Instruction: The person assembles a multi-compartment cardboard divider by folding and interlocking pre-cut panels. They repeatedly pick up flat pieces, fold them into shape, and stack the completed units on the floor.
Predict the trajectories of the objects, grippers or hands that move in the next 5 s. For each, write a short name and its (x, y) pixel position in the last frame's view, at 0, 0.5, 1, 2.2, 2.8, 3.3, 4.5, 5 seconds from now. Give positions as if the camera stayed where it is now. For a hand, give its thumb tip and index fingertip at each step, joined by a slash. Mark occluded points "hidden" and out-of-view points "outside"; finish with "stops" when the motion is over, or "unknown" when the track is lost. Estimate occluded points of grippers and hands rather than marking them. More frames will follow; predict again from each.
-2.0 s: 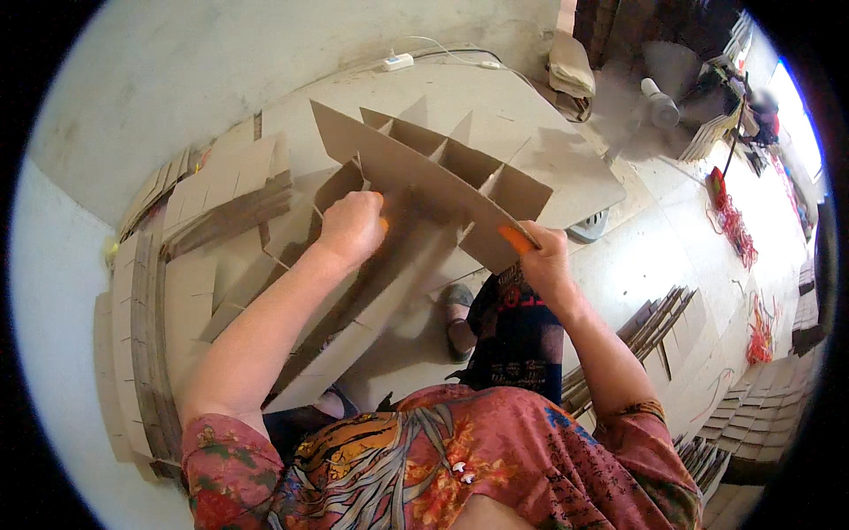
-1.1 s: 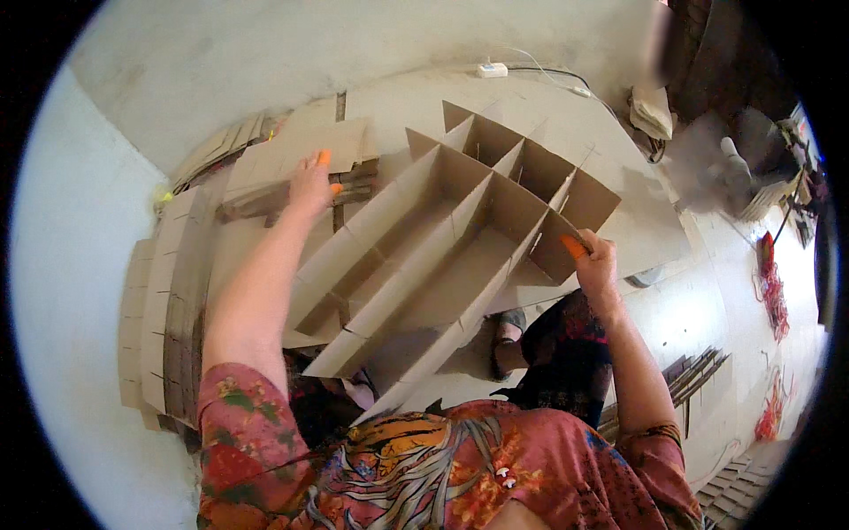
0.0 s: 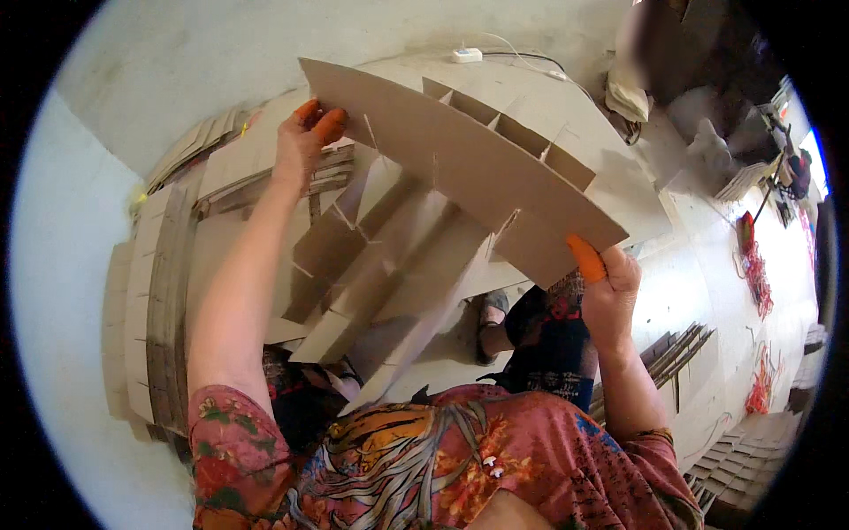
cardboard divider grid: (418, 238) (418, 238) (438, 212) (425, 207) (433, 207) (440, 210) (451, 161) (451, 161)
short slotted cardboard panel: (458, 166) (433, 182) (431, 184) (427, 190) (429, 190) (439, 209) hidden hidden
short slotted cardboard panel: hidden hidden (269, 144) (269, 144) (269, 144) (269, 144) (368, 171) (386, 172)
left hand: (342, 115)/(342, 109) (344, 141)/(343, 136) (396, 218)/(387, 197) (342, 199)/(333, 200) (342, 203)/(333, 199) (332, 175)/(321, 158) (355, 269)/(365, 240) (281, 332)/(279, 320)
right hand: (573, 243)/(571, 231) (530, 266)/(528, 258) (523, 255)/(518, 194) (533, 242)/(506, 191) (538, 231)/(505, 185) (530, 243)/(504, 205) (449, 204)/(436, 190) (504, 246)/(497, 231)

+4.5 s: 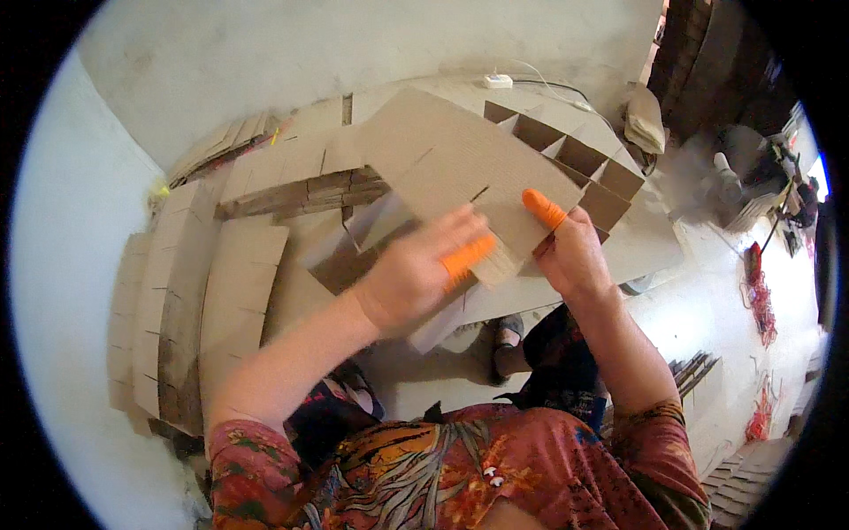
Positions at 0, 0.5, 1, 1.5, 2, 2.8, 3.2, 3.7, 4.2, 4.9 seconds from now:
cardboard divider grid: (544, 166) (544, 166) (544, 166) (488, 210) (479, 207) (456, 206) (456, 206) (456, 206) (458, 217) (522, 227)
short slotted cardboard panel: (464, 166) (478, 170) (460, 221) (469, 236) (472, 230) (453, 212) (441, 200) (441, 200) hidden hidden
short slotted cardboard panel: (292, 162) (292, 162) (292, 162) (292, 162) (293, 165) (406, 185) (404, 236) (392, 249) (404, 266) hidden
left hand: (447, 256)/(465, 227) (327, 327)/(326, 315) (339, 315)/(339, 306) (318, 300)/(316, 289) (335, 185)/(329, 160) (373, 238)/(359, 203) (314, 195)/(313, 180) (320, 235)/(307, 224) (347, 256)/(343, 253) (483, 346)/(487, 310)
right hand: (543, 201)/(525, 190) (578, 245)/(573, 230) (546, 276)/(543, 269) (550, 284)/(544, 274) (549, 267)/(553, 253) (527, 233)/(520, 217) (524, 282)/(520, 275) (475, 271)/(486, 197) (437, 266)/(418, 234) (504, 275)/(520, 248)

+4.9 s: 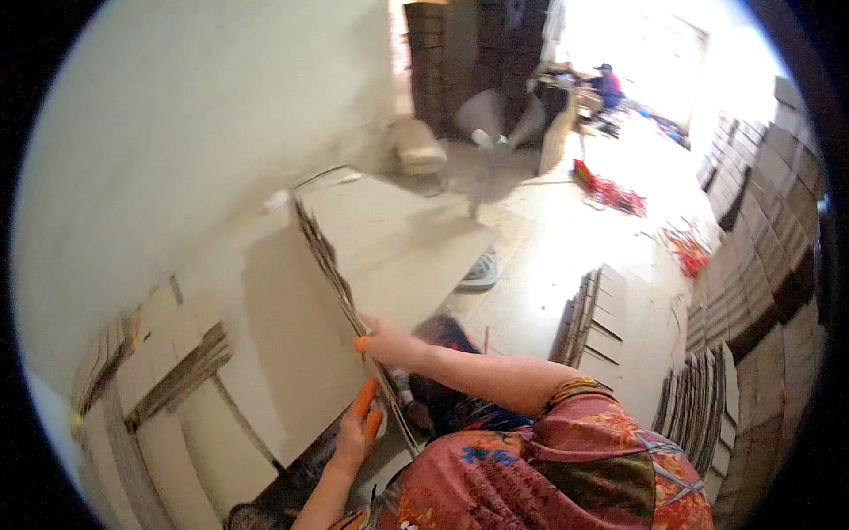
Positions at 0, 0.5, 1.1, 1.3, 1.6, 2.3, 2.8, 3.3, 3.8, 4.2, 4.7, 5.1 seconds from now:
cardboard divider grid: (348, 305) (426, 277) (640, 269) (609, 336) (580, 335) stops
short slotted cardboard panel: (166, 351) (166, 351) (166, 351) (166, 351) (166, 351) (166, 351) (170, 337) (321, 381) (280, 379) (265, 385) (233, 377) (265, 396)
long slotted cardboard strip: hidden hidden hidden hidden hidden hidden hidden hidden (166, 468) (177, 493) (296, 495) (327, 472)
left hand: (384, 406)/(371, 379) (361, 423)/(352, 404) (349, 435)/(345, 422) (348, 441)/(345, 424) (356, 438)/(352, 423) (183, 350)/(186, 350) (175, 344)/(176, 338) (334, 450)/(328, 427) (184, 474)/(185, 478) (175, 463)/(173, 470) (292, 423)/(289, 414) (229, 429)/(204, 417)
right hand: (369, 346)/(368, 319) (423, 316)/(414, 277) (609, 339)/(616, 318) (574, 380)/(580, 374) (569, 371)/(575, 370) (409, 379)/(402, 372) (395, 385)/(393, 380) (368, 393)/(360, 398) (377, 400)/(372, 395) (368, 388)/(367, 387) (333, 377)/(331, 373) (330, 392)/(321, 363)

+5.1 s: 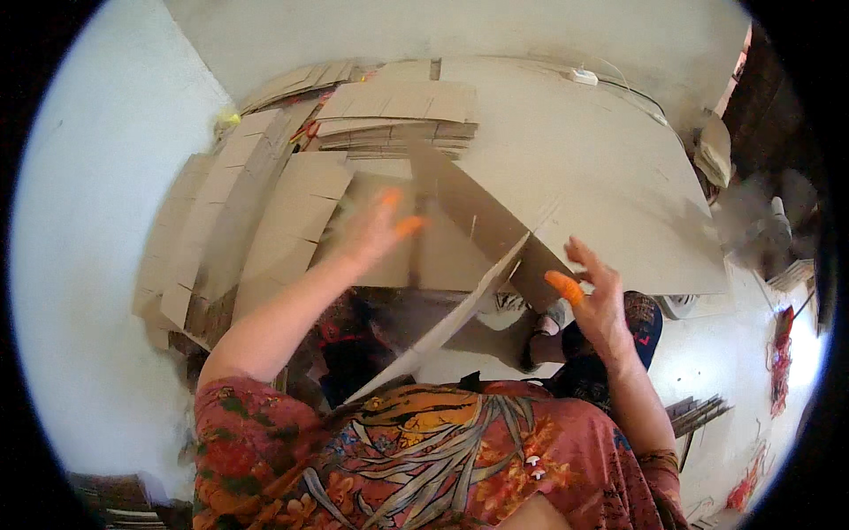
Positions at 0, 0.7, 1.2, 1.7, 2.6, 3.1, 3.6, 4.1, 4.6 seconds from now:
short slotted cardboard panel: (491, 225) (453, 175) (507, 224) (504, 223) (548, 230) (594, 176) (674, 197) stops
long slotted cardboard strip: (285, 238) (325, 294) (538, 230) stops
long slotted cardboard strip: hidden (281, 213) (281, 213) (300, 248) (426, 267) (518, 203) (518, 203) (498, 209) (450, 209)
short slotted cardboard panel: (395, 102) (395, 102) (395, 102) (395, 102) (395, 102) (403, 97) (504, 93) (646, 124) (640, 153)
left hand: (414, 221)/(395, 193) (373, 190)/(372, 192) (398, 203)/(379, 186) (324, 213)/(313, 216) (471, 181)/(465, 193) (443, 124)/(438, 108) (488, 124)/(500, 109) (478, 218)/(478, 204) (423, 204)/(426, 197)
right hand: (552, 277)/(566, 246) (545, 248)/(536, 226) (560, 252)/(549, 236) (560, 260)/(548, 230) (586, 264)/(569, 230) (627, 192)/(619, 171) (611, 165)/(594, 162) (700, 236)/(703, 219) (685, 250)/(684, 237)

